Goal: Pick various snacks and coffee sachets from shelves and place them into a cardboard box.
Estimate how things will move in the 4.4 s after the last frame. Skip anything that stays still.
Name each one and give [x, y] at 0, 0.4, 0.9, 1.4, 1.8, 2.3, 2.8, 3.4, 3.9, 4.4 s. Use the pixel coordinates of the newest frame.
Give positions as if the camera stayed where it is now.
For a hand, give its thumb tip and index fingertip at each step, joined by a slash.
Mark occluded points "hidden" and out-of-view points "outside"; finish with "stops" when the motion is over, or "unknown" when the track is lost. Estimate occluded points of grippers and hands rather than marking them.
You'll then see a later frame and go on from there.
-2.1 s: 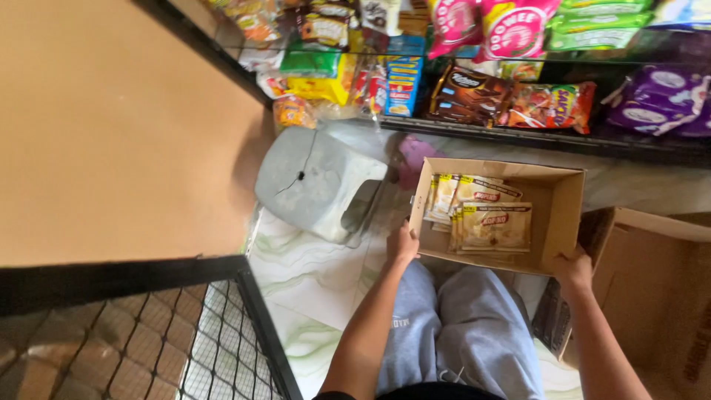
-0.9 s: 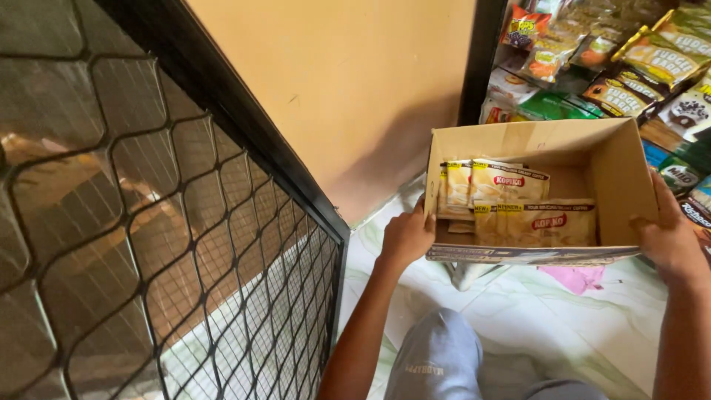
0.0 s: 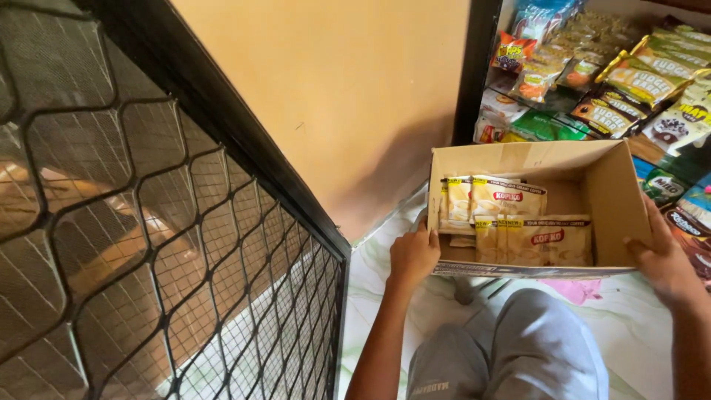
cream Kopiko coffee sachet: [548, 241] [548, 241] [548, 241] [548, 241] [548, 241] [548, 241] [545, 259] [506, 189] [615, 66] outside
left hand: [435, 230]/[427, 213] [431, 225]/[426, 212] [427, 219]/[420, 216] [422, 235]/[412, 187] [421, 237]/[410, 193] [426, 238]/[410, 194] [432, 223]/[455, 182] [459, 212]/[443, 170] [583, 68]/[574, 43] outside
right hand: [623, 241]/[634, 192] [630, 239]/[664, 184] [624, 243]/[632, 183] [616, 244]/[626, 187] [613, 241]/[621, 184] [574, 217]/[566, 192] [519, 248]/[505, 234] [512, 174]/[497, 166] [705, 101]/outside outside

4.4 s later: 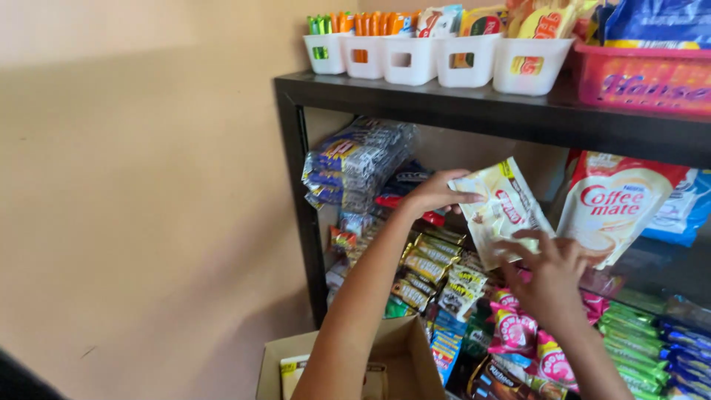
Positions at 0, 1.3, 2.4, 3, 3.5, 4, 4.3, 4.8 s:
cream Kopiko coffee sachet: [298, 376] [298, 376] [298, 376] [298, 376] [298, 376] [298, 376] [374, 368] [394, 359]
Coffee mate pouch: [611, 208] [579, 217] [664, 233] [701, 235] [704, 230] hidden hidden hidden
blue and white pouch: [680, 209] [655, 210] outside outside outside hidden hidden hidden
left hand: [479, 198]/[479, 186] [574, 240]/[565, 200] [659, 257]/[648, 217] [685, 265]/[633, 193] [665, 277]/[612, 190] [405, 349]/[392, 292] [355, 397]/[350, 360] [333, 362]/[309, 331]
right hand: [504, 264]/[502, 247] [623, 239]/[617, 216] outside [673, 268]/outside outside [518, 275]/[512, 250] [407, 352]/[402, 352] [392, 335]/[401, 329]

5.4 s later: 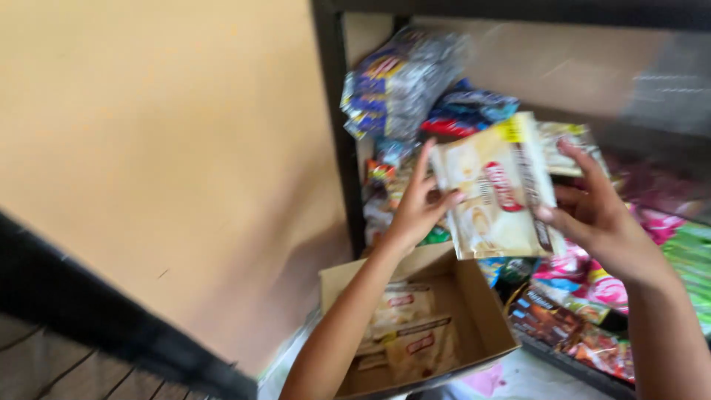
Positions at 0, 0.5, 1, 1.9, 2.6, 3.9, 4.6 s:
cream Kopiko coffee sachet: [497, 188] [620, 105] [557, 140] hidden hidden hidden [575, 163]
cream Kopiko coffee sachet: [421, 350] [421, 350] [421, 350] [421, 350] [403, 303] [404, 297] [478, 240]
left hand: [458, 193]/[422, 145] [532, 151]/[537, 126] [512, 168]/[520, 163] [432, 267]/[427, 247] [393, 324]/[388, 286] [389, 325]/[370, 289] [443, 284]/[432, 251]
right hand: [541, 217]/[562, 146] [623, 105]/[645, 62] [562, 156]/[561, 135] [498, 199]/[496, 191] [442, 303]/[435, 296] [432, 289]/[421, 280] [510, 245]/[501, 225]

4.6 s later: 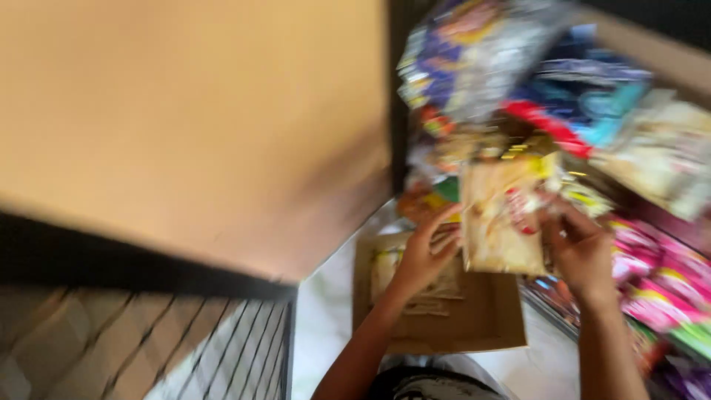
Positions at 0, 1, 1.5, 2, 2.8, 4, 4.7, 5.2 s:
cream Kopiko coffee sachet: [508, 214] [654, 156] [699, 114] hidden hidden hidden hidden hidden
cream Kopiko coffee sachet: [428, 278] [428, 278] [441, 274] [456, 270] [441, 248] [649, 130] [653, 126] [653, 138]
left hand: [458, 244]/[457, 211] [598, 224]/[616, 183] [532, 242]/[544, 218] [423, 283]/[415, 261] [424, 256]/[418, 238] [608, 167]/[606, 137] [617, 176]/[655, 158] [608, 159]/[629, 163]
right hand: [541, 222]/[539, 199] [656, 175]/[684, 156] [641, 181]/[648, 159] [453, 289]/[446, 245] [449, 266]/[436, 237] [655, 155]/[646, 150] [653, 186]/[706, 156] [638, 191]/[682, 160]

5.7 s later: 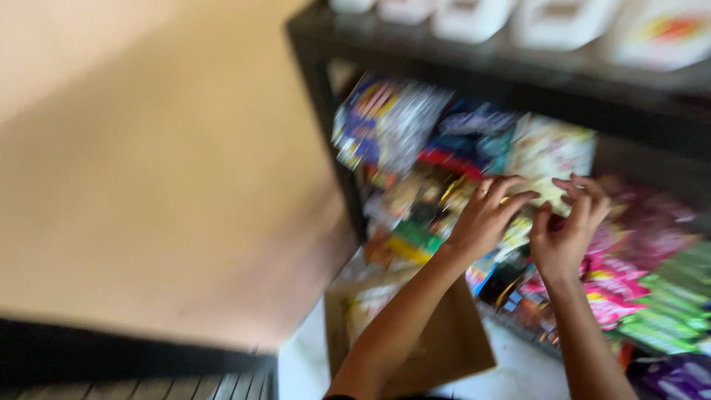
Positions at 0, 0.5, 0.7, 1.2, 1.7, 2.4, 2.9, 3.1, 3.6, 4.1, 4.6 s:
cream Kopiko coffee sachet: [378, 309] [384, 306] [385, 304] [392, 294] [528, 211] [537, 156] [533, 147] stops
cream Kopiko coffee sachet: hidden hidden hidden [360, 309] [360, 309] [360, 309] [360, 309] [384, 303] [379, 297] [383, 293] [527, 216]
left hand: [507, 213]/[532, 195] [381, 335]/[378, 323] [380, 339]/[375, 330] [377, 302]/[373, 293] [473, 241]/[455, 196] [528, 200]/[521, 163] [424, 285]/[421, 265] [400, 326]/[395, 304] [376, 318]/[360, 301] [390, 290]/[384, 276] [496, 236]/[490, 204]
right hand: [549, 205]/[558, 190] [414, 298]/[426, 292] [404, 297]/[423, 270] [425, 299]/[428, 283] [546, 202]/[555, 188] [542, 159]/[566, 133] [432, 248]/[419, 239] [416, 307]/[402, 296] [417, 316]/[380, 294] [405, 331]/[393, 297] [566, 214]/[577, 188]

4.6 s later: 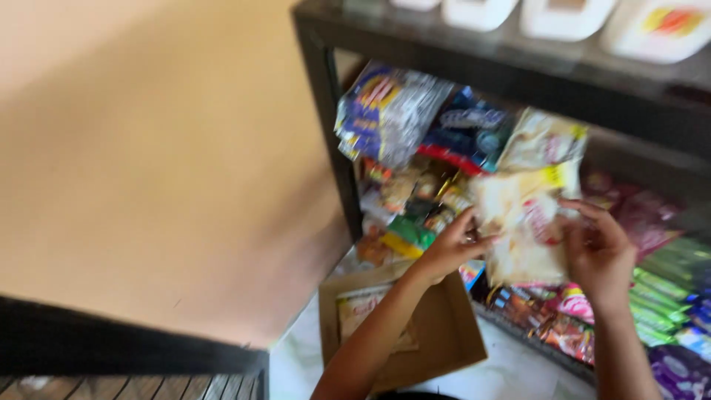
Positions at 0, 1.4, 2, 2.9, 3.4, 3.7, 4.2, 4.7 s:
cream Kopiko coffee sachet: [527, 223] hidden hidden [547, 125] hidden hidden hidden hidden
cream Kopiko coffee sachet: [367, 313] [379, 294] [373, 297] [556, 191] [536, 158] [532, 160] [495, 166] hidden
cream Kopiko coffee sachet: hidden hidden hidden [368, 303] [368, 303] [368, 303] [368, 303] [370, 288]
left hand: [495, 242]/[489, 209] [409, 354]/[411, 342] [405, 333]/[405, 319] [495, 242]/[477, 192] [509, 180]/[498, 149] [513, 189]/[504, 150] [387, 255]/[388, 238] [388, 315]/[358, 292]
right hand: [565, 222]/[576, 197] [391, 298]/[385, 279] [399, 287]/[391, 278] [594, 192]/[599, 174] [559, 157]/[567, 139] [566, 154]/[569, 150] [498, 208]/[504, 200] [402, 273]/[406, 255]

